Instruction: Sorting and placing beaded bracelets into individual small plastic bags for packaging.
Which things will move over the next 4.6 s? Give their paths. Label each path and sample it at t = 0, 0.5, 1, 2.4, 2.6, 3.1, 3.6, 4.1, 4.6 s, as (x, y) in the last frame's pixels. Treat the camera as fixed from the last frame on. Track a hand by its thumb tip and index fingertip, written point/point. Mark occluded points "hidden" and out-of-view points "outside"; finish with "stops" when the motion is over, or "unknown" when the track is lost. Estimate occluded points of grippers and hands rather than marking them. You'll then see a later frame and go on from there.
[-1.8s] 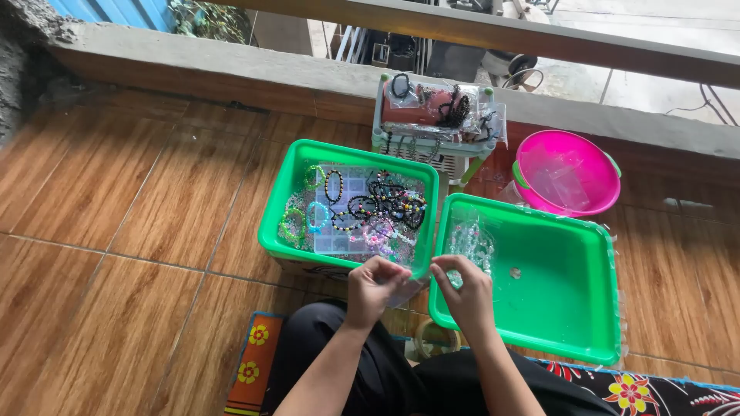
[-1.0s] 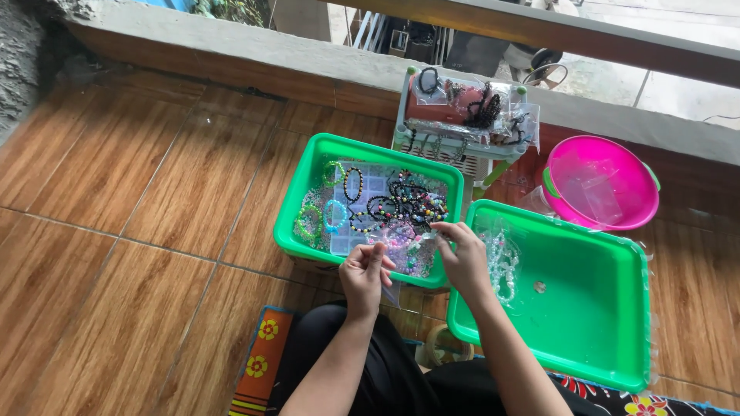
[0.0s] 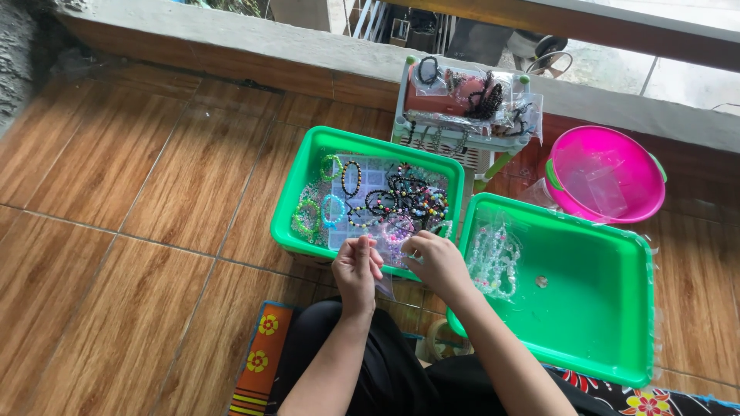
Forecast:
pink beaded bracelet: (398, 229) (397, 232) (440, 228) (527, 276) (531, 274) (544, 267) (541, 284) (538, 279) (516, 276)
small clear plastic bag: (384, 285) (383, 284) (391, 292) (504, 284) (513, 289) (518, 290) (520, 300) (513, 284) (502, 284)
white and pale green beaded bracelet: (441, 229) hidden hidden (475, 236) stops
left hand: (362, 238)/(375, 246) (360, 237)/(374, 245) (376, 241)/(388, 252) (505, 276)/(514, 272) (525, 289)/(518, 279) (515, 280)/(512, 281) (516, 288)/(512, 292) (509, 266)/(500, 281) (506, 276)/(502, 261)
right hand: (407, 260)/(407, 255) (408, 242)/(405, 238) (469, 212)/(455, 221) (517, 296)/(519, 264) (516, 289)/(522, 267) (540, 288)/(535, 268) (536, 308)/(533, 283) (528, 300)/(536, 254) (520, 290)/(518, 262)

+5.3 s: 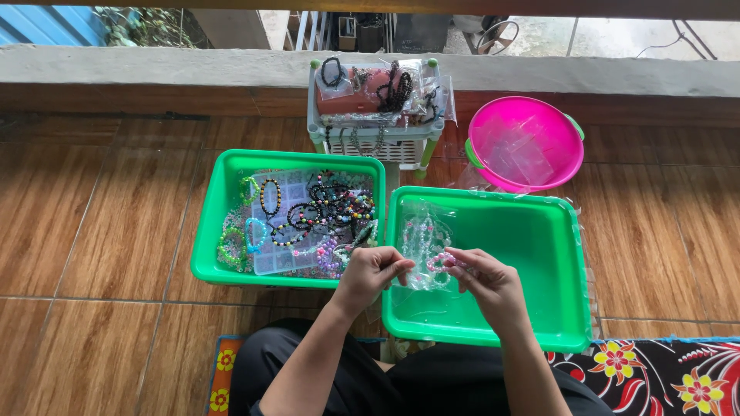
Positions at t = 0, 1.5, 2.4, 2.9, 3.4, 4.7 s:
pink beaded bracelet: (441, 262) (428, 294) (432, 297) (431, 295) (421, 298) (418, 301)
small clear plastic bag: (421, 277) (427, 296) (431, 299) (430, 298) (421, 300) (418, 302)
left hand: (413, 262)/(409, 278) (423, 283)/(421, 289) (426, 283)/(425, 291) (425, 277)/(426, 286) (425, 275)/(427, 285) (431, 272)/(434, 274)
right hand: (451, 270)/(446, 250) (441, 290)/(441, 284) (443, 291)/(441, 278) (453, 290)/(445, 272) (438, 289)/(440, 281) (441, 298)/(425, 293)

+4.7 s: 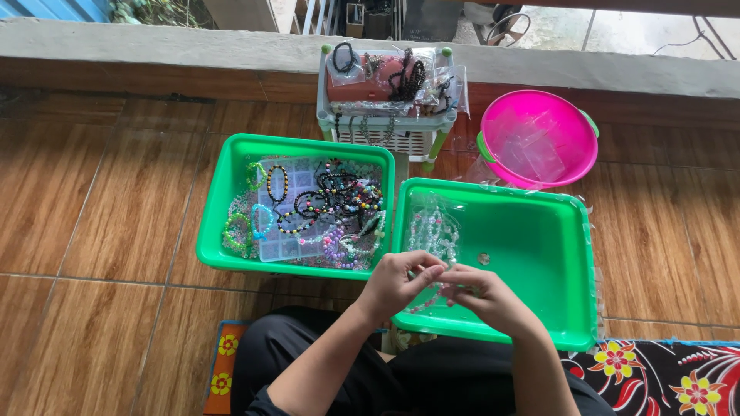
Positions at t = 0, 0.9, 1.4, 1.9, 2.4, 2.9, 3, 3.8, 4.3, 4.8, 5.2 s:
pink beaded bracelet: (427, 296) (432, 281) (433, 287) (435, 282) (434, 285) (435, 280) (435, 279) (438, 282) (435, 276) (441, 291) (447, 291)
small clear plastic bag: (427, 297) (432, 284) (432, 289) (435, 283) (434, 285) (435, 280) (435, 279) (438, 282) (436, 276) (441, 291) (447, 291)
left hand: (442, 267)/(444, 270) (431, 276)/(438, 260) (438, 279)/(441, 268) (437, 264)/(435, 246) (438, 269)/(440, 260) (436, 264)/(435, 260) (438, 264)/(437, 261) (432, 259)/(439, 259) (436, 271)/(436, 264) (438, 269)/(437, 256) (450, 275)/(447, 270)
right hand: (450, 293)/(434, 287) (453, 281)/(448, 272) (452, 278)/(449, 270) (455, 269)/(461, 242) (456, 265)/(451, 247) (448, 272)/(448, 261) (449, 269)/(450, 262) (443, 275)/(442, 259) (445, 278)/(446, 260) (452, 273)/(454, 271) (455, 276)/(459, 269)

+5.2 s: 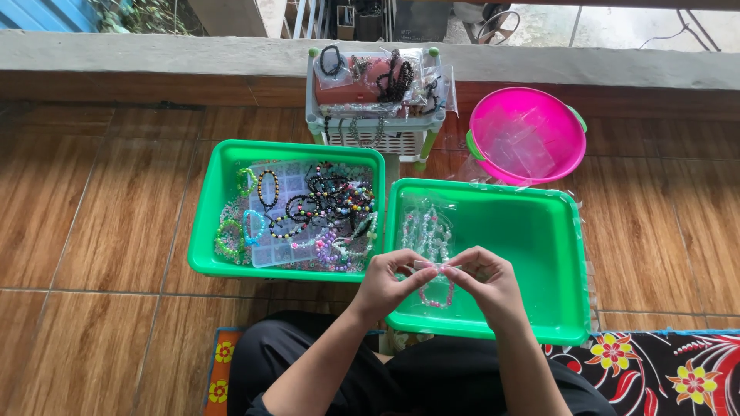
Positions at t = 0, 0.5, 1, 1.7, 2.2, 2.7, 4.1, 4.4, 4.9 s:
pink beaded bracelet: (436, 289) (431, 284) (430, 282) (427, 290) (425, 293) (428, 299) (428, 257) (424, 260) (421, 265)
small clear plastic bag: (436, 289) (431, 284) (430, 282) (428, 289) (426, 290) (428, 295) (428, 257) (424, 260) (422, 265)
left hand: (438, 273)/(436, 267) (431, 272)/(429, 268) (432, 268)/(432, 267) (434, 274)/(431, 273) (436, 273)/(431, 271) (434, 272)/(433, 268) (410, 248)/(411, 244) (410, 244)/(415, 236) (410, 244)/(410, 241)
right hand: (445, 274)/(448, 266) (437, 271)/(441, 258) (433, 272)/(438, 261) (435, 282)/(435, 257) (432, 278)/(436, 250) (435, 281)/(442, 254) (490, 193)/(485, 177) (477, 188)/(472, 184) (477, 182)/(471, 180)

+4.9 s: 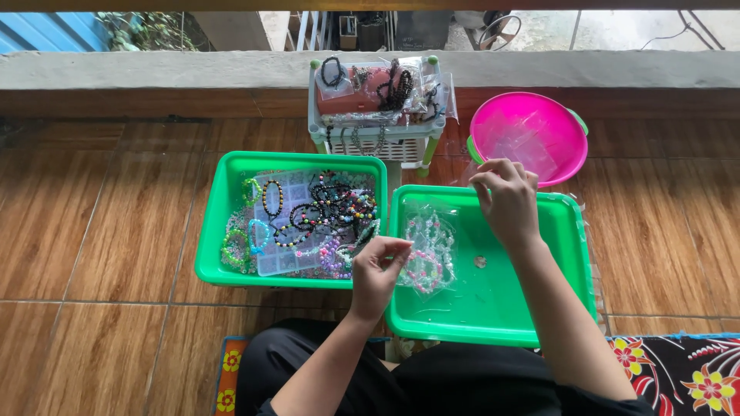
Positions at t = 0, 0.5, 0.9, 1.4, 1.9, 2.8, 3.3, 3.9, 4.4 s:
pink beaded bracelet: (423, 269) (427, 271) (432, 267) (437, 263) (437, 262) (437, 264) (443, 283) (447, 290) (466, 247)
small clear plastic bag: (424, 269) (427, 268) (430, 266) (434, 263) (435, 263) (435, 264) (442, 282) (446, 289) (462, 242)
left hand: (412, 248)/(412, 245) (418, 258)/(416, 247) (420, 261)/(418, 255) (424, 271)/(421, 266) (425, 274)/(421, 269) (425, 264)/(417, 258) (434, 271)/(426, 260) (438, 273)/(426, 257) (420, 257)/(410, 229)
right hand: (477, 186)/(472, 184) (434, 268)/(431, 258) (430, 270)/(430, 256) (428, 273)/(428, 264) (432, 272)/(435, 268) (432, 267)/(447, 271) (433, 272)/(447, 256) (441, 270)/(452, 255) (458, 259)/(476, 251)

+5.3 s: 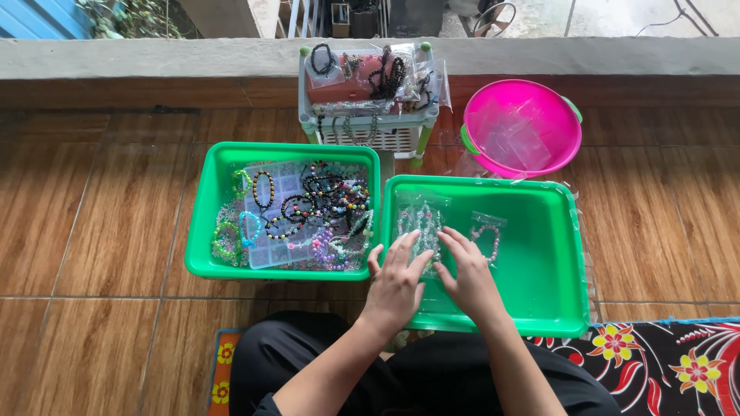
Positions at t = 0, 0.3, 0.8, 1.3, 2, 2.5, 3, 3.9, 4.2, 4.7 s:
small clear plastic bag: hidden hidden hidden hidden (535, 140) (470, 215) (385, 314) (273, 285) (277, 285) (281, 285)
purple and pink beaded bracelet: (320, 243) (320, 243) (320, 243) (320, 243) (320, 243) (320, 243) (320, 243) (323, 244) (323, 242) (313, 220)
left hand: (419, 286)/(430, 253) (420, 285)/(427, 254) (431, 280)/(438, 256) (431, 245)/(439, 230) (439, 236)/(445, 221) (428, 256)/(406, 204) (374, 302)/(375, 304) (237, 245)/(246, 246) (242, 242)/(249, 244) (250, 241)/(258, 247)
right hand: (437, 267)/(436, 234) (431, 269)/(429, 235) (467, 237)/(469, 214) (506, 163)/(499, 156) (531, 111)/(531, 104) (510, 209)/(510, 203) (405, 316)/(403, 290) (330, 262)/(327, 239) (328, 253)/(327, 239) (341, 206)/(334, 210)

